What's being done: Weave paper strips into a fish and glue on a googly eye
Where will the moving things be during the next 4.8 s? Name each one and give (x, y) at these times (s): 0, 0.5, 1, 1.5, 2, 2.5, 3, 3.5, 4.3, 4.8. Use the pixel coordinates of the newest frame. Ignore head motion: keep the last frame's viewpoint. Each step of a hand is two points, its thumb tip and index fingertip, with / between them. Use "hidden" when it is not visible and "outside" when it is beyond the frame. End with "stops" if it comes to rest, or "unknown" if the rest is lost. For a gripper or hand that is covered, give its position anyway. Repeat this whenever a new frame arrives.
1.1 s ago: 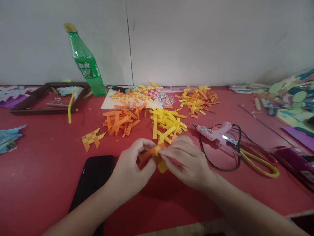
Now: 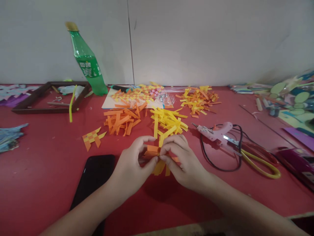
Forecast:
yellow and orange woven paper strip piece: (158, 153) (159, 151) (162, 152) (162, 153) (160, 154) (161, 154) (159, 149) (156, 146) (157, 146) (157, 142)
left hand: (157, 157)/(154, 142) (155, 151)/(154, 141) (155, 150)/(158, 147) (158, 151)/(156, 137) (157, 151)/(153, 137) (160, 157)/(160, 141) (155, 148)/(153, 145) (154, 151)/(155, 140) (153, 145)/(154, 144) (152, 145)/(147, 140)
right hand: (164, 154)/(163, 158) (192, 121)/(194, 122) (182, 120)/(178, 120) (163, 152)/(159, 137) (165, 151)/(162, 142) (170, 143)/(170, 143) (164, 147)/(165, 139) (157, 170)/(154, 148) (159, 166)/(160, 153) (218, 128)/(211, 122)

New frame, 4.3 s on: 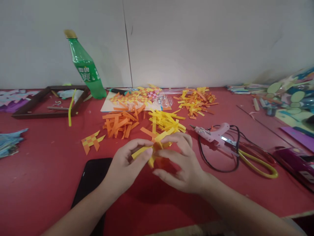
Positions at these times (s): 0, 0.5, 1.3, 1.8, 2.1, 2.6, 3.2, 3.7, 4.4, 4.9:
yellow and orange woven paper strip piece: (154, 148) (154, 145) (152, 145) (152, 146) (153, 147) (153, 146) (153, 147) (153, 147) (153, 146) (150, 141)
pink hot glue gun: (215, 136) (215, 136) (194, 156) (186, 162) (188, 161) (191, 162) (193, 161) (193, 161) (193, 161) (190, 163)
left hand: (150, 148)/(152, 147) (150, 147)/(145, 142) (150, 148)/(143, 146) (150, 150)/(145, 147) (150, 151)/(145, 148) (150, 151)/(146, 147) (149, 151)/(146, 149) (148, 151)/(146, 149) (145, 153)/(148, 152) (146, 145)/(140, 142)
right hand: (156, 168)/(157, 155) (214, 130)/(207, 123) (186, 156)/(182, 146) (185, 158)/(180, 150) (186, 156)/(182, 150) (189, 161)/(185, 153) (187, 155)/(188, 155) (187, 156)/(188, 155) (191, 155)/(187, 152) (188, 158)/(185, 155)

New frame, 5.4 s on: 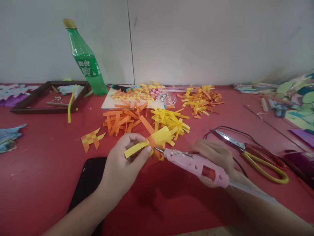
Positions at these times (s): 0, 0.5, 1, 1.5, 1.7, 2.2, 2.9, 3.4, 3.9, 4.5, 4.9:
yellow and orange woven paper strip piece: (153, 141) (153, 141) (149, 137) (155, 139) (156, 139) (162, 150) (163, 152) (161, 151) (161, 151) (161, 149) (160, 156)
pink hot glue gun: (197, 166) (197, 166) (212, 161) (227, 156) (235, 156) stops
left hand: (149, 147)/(143, 143) (149, 147)/(143, 143) (144, 139)/(136, 137) (151, 143)/(144, 132) (155, 145)/(147, 134) (165, 160)/(152, 143) (167, 165)/(149, 143) (165, 164)/(149, 147) (167, 163)/(154, 150) (164, 164)/(152, 144) (150, 143)/(145, 130)
right hand: (193, 157)/(192, 159) (193, 159)/(193, 159) (215, 153)/(201, 148) (219, 152)/(209, 149) (165, 168)/(168, 160) (171, 160)/(169, 164) (169, 162)/(167, 163) (168, 161)/(167, 161) (169, 159)/(168, 161) (166, 156)/(166, 156) (166, 164)/(168, 164)

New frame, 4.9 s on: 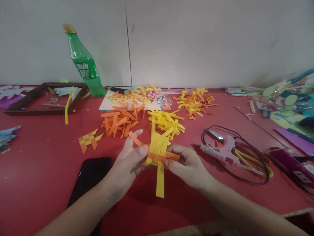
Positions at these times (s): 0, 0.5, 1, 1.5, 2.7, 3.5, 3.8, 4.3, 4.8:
yellow and orange woven paper strip piece: (157, 155) (157, 162) (156, 163) (153, 155) (155, 158) (155, 157) (156, 159) (158, 153) (157, 148)
left hand: (147, 141)/(142, 130) (160, 163)/(142, 133) (162, 166)/(144, 135) (157, 158)/(142, 135) (161, 163)/(141, 133) (155, 165)/(141, 133) (156, 167)/(141, 132) (150, 144)/(136, 130) (160, 156)/(138, 129)
right hand: (163, 162)/(165, 162) (166, 166)/(169, 168) (165, 168)/(170, 168) (167, 162)/(168, 156) (164, 164)/(162, 167) (162, 160)/(164, 146) (161, 165)/(158, 139) (162, 157)/(162, 139) (161, 154)/(165, 140)

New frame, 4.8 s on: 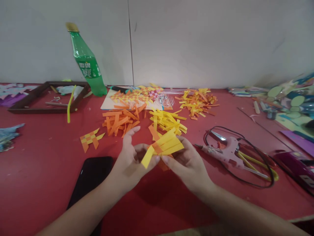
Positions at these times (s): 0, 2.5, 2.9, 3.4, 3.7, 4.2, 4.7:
yellow and orange woven paper strip piece: (159, 148) (155, 150) (153, 142) (156, 147) stops
pink hot glue gun: (227, 153) (221, 161) stops
left hand: (162, 157)/(140, 129) (156, 153)/(143, 144) (153, 146)/(143, 138) (160, 160)/(151, 142) (160, 155)/(157, 146) (164, 160)/(155, 153) (157, 164)/(158, 152)
right hand: (163, 155)/(167, 141) (234, 147)/(209, 140) (163, 147)/(165, 142) (167, 146)/(164, 144) (170, 149)/(171, 152) (165, 150)/(167, 151) (165, 150)/(166, 151)

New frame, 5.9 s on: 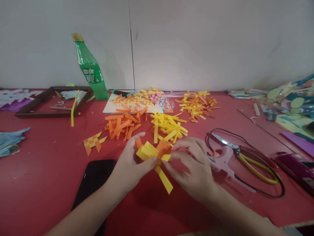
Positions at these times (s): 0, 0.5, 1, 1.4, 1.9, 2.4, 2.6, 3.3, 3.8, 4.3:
yellow and orange woven paper strip piece: (157, 156) (158, 157) (160, 158) (160, 159) (161, 157) (162, 157) (162, 157) (160, 157) (160, 158) (162, 161)
left hand: (159, 155)/(145, 135) (161, 159)/(148, 136) (162, 161)/(150, 137) (159, 163)/(149, 136) (163, 163)/(154, 141) (161, 159)/(156, 142) (161, 159)/(157, 145) (159, 160)/(151, 141) (157, 153)/(156, 147) (160, 159)/(160, 157)
right hand: (167, 158)/(170, 160) (165, 157)/(166, 161) (168, 158)/(169, 162) (166, 159)/(166, 164) (170, 159)/(171, 164) (169, 159)/(169, 157) (171, 157)/(169, 157) (167, 158)/(164, 160) (178, 167)/(182, 165) (167, 156)/(164, 157)

